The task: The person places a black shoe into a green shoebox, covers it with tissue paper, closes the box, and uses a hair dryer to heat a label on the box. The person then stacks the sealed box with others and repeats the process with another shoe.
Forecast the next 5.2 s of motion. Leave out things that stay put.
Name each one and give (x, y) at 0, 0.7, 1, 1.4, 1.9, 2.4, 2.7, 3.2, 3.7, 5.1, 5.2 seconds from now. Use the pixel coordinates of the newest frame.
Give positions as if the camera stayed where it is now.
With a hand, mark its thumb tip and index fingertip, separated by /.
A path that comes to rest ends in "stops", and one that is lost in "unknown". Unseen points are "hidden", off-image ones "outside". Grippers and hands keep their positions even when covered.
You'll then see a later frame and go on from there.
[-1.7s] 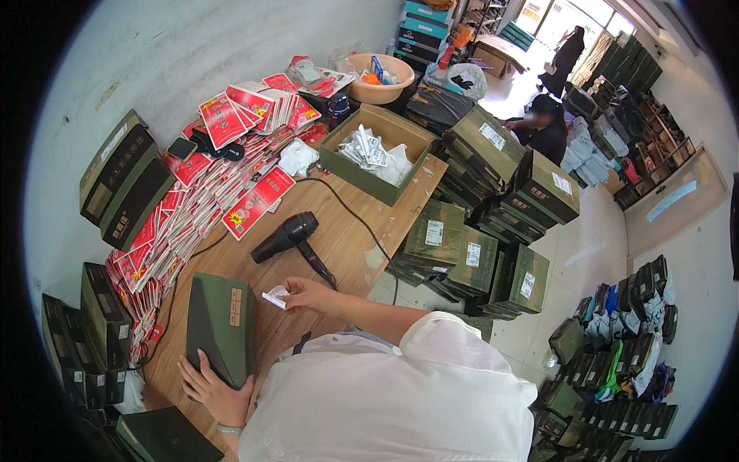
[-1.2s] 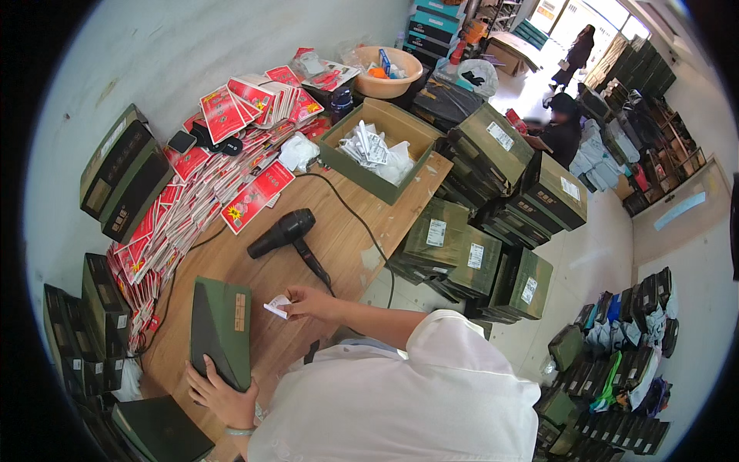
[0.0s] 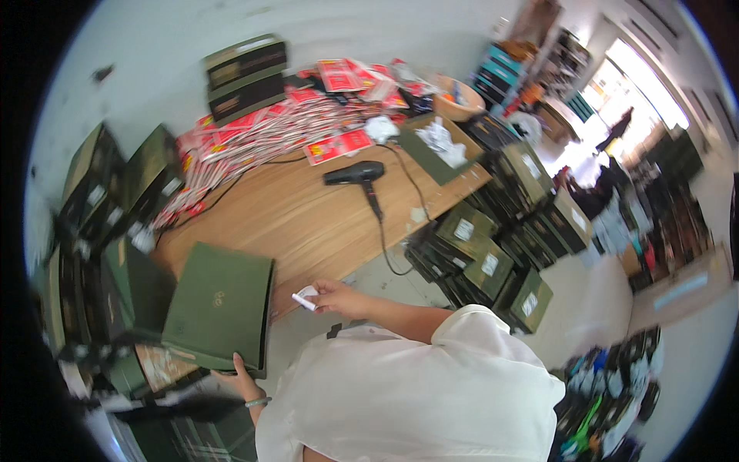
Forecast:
green shoebox with tan sticker: (219, 307) (273, 399) (346, 432) outside outside outside hidden hidden hidden hidden hidden
green and black shoebox with patterned lid: (136, 291) (136, 291) (136, 291) (136, 291) (136, 291) (136, 291) (143, 299) (152, 301) (218, 273) stops
white printed label: (306, 298) (244, 333) (228, 339) (223, 352) (241, 349) (263, 308) (280, 251) (292, 213) (228, 234) (231, 242) (225, 240)
left hand: (235, 354)/(214, 362) (298, 447)/(315, 437) (343, 457)/(343, 437) outside (324, 430)/(328, 426) (247, 424)/(237, 427) (136, 301)/(103, 297) (152, 300)/(114, 268) (211, 289)/(185, 234) stops
right hand: (308, 298)/(308, 296) (248, 332)/(239, 332) (233, 340)/(220, 338) (228, 355)/(215, 351) (249, 351)/(232, 342) (264, 308)/(258, 305) (275, 256)/(276, 254) (289, 218)/(294, 212) (225, 243)/(234, 226) (234, 265)/(244, 222) (227, 261)/(237, 209)

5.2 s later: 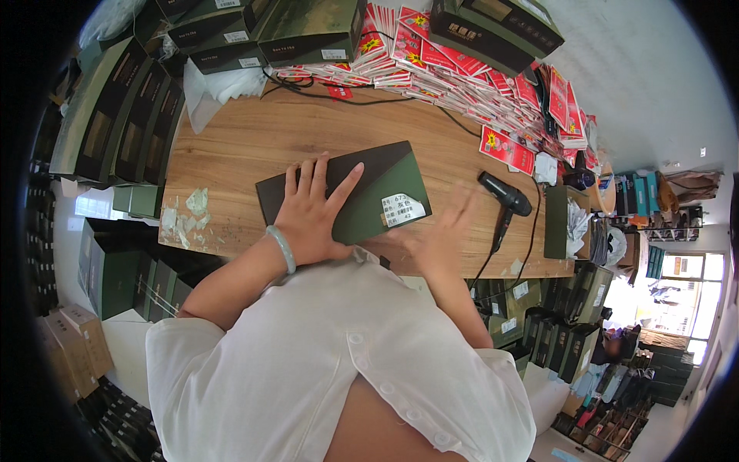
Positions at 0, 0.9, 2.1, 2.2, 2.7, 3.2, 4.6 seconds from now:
green and black shoebox with patterned lid: (344, 198) (343, 193) (336, 193) (336, 192) (334, 194) (333, 198) (322, 199)
left hand: (347, 246)/(358, 165) (343, 243)/(355, 162) (340, 242)/(350, 159) (340, 241)/(350, 158) (341, 244)/(351, 161) (342, 244)/(343, 159) (338, 247)/(342, 163)
right hand: (388, 233)/(442, 192) (365, 239)/(389, 195) (359, 243)/(373, 195) unknown

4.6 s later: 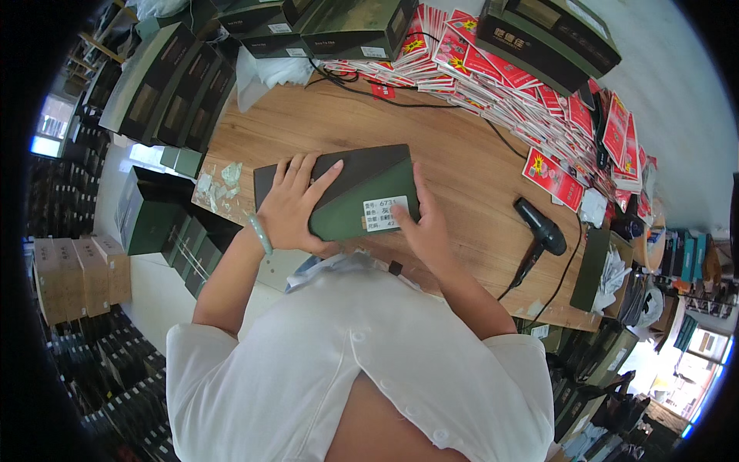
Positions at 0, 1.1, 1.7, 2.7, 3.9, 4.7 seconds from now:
green and black shoebox with patterned lid: (337, 194) (334, 272) (326, 272) (288, 175) (204, 244) (198, 382)
white printed label: (386, 214) (365, 327) (362, 327) hidden hidden (189, 362)
left hand: (326, 242)/(337, 162) (317, 324)/(344, 306) (262, 229)/(297, 264) (243, 173)/(262, 186) (201, 283)/(218, 270) (210, 403)/(216, 385)
right hand: (393, 207)/(413, 169) (415, 277)/(378, 284) (401, 284)/(373, 287) (321, 229)/(317, 228) (202, 246)/(216, 244) (171, 363)/(183, 363)

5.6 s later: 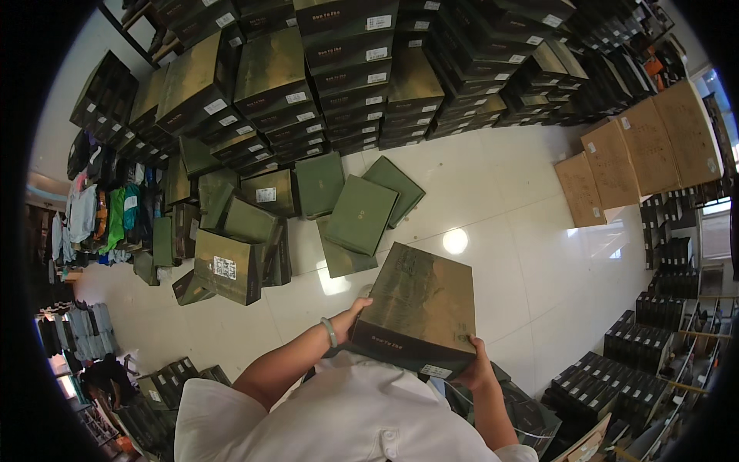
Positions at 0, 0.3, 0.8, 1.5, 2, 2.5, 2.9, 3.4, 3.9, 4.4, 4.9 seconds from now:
green and black shoebox with patterned lid: (416, 310) (412, 264) (427, 180) (405, 36) (376, 198) (307, 208) (256, 98) (260, 82) (253, 58) stops
white printed label: (435, 371) (445, 319) (479, 225) hidden hidden hidden hidden (295, 113) hidden hidden hidden
left hand: (371, 299)/(385, 314) (364, 258)/(381, 273) (377, 195)/(393, 207) (382, 56)/(347, 79) (342, 241)/(365, 251) (265, 244)/(292, 247) (194, 134)/(222, 130) (195, 130)/(205, 129) (311, 299)/(312, 298) (306, 320)/(308, 320) (378, 325)/(377, 320)
right hand: (471, 336)/(449, 338) (469, 271)/(452, 286) (485, 184)/(470, 207) (532, 82)/(500, 87) (441, 165)/(437, 189) (380, 187)/(378, 204) (322, 78)/(320, 89) (313, 71)/(309, 79) (247, 101)/(235, 82) (266, 128)/(254, 108) (386, 195)/(387, 192)

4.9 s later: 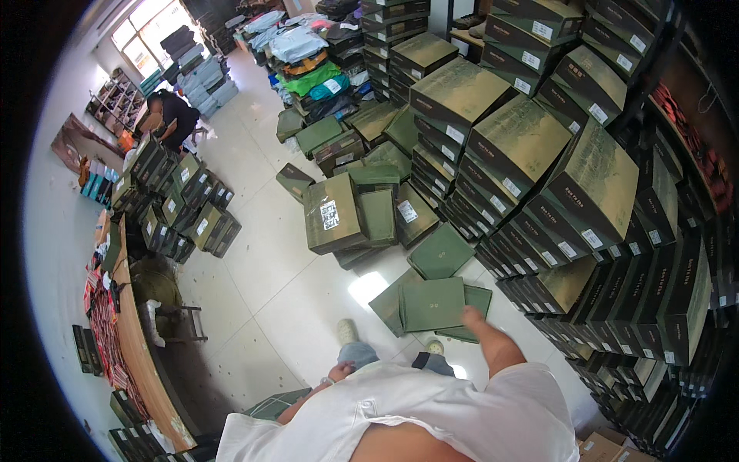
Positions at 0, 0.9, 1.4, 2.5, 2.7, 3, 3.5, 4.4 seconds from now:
left hand: (354, 365)/(357, 361) (292, 435)/(297, 435) (291, 397)/(297, 400) (157, 352)/(159, 362) (158, 348)/(162, 366) (156, 344)/(160, 365) unknown
right hand: (465, 320)/(468, 318) (293, 253)/(294, 255) (235, 310)/(239, 310) (115, 294)/(115, 291) (105, 314)/(103, 309) (103, 329)/(98, 322) (103, 332)/(98, 324) (103, 327)/(96, 317)

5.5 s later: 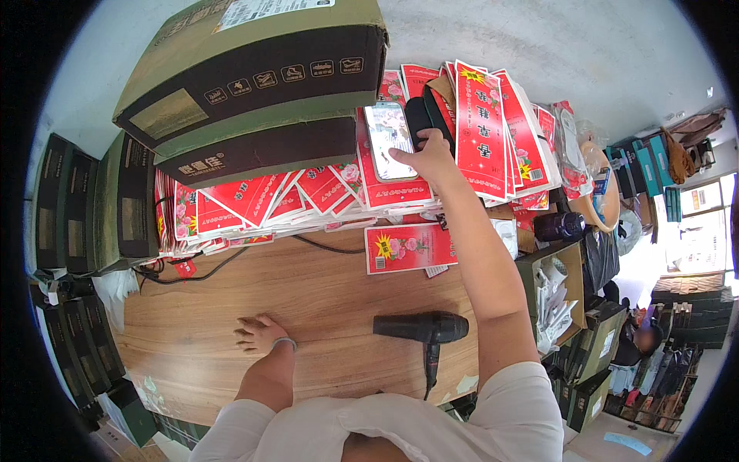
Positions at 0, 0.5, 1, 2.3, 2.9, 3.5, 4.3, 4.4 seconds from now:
right hand: (389, 156)/(423, 136) (393, 169)/(416, 122) (366, 140)/(378, 108) (381, 147)/(397, 119) (411, 171)/(419, 144) (400, 149)/(407, 126) (395, 135)/(406, 108) (400, 144)/(413, 114)

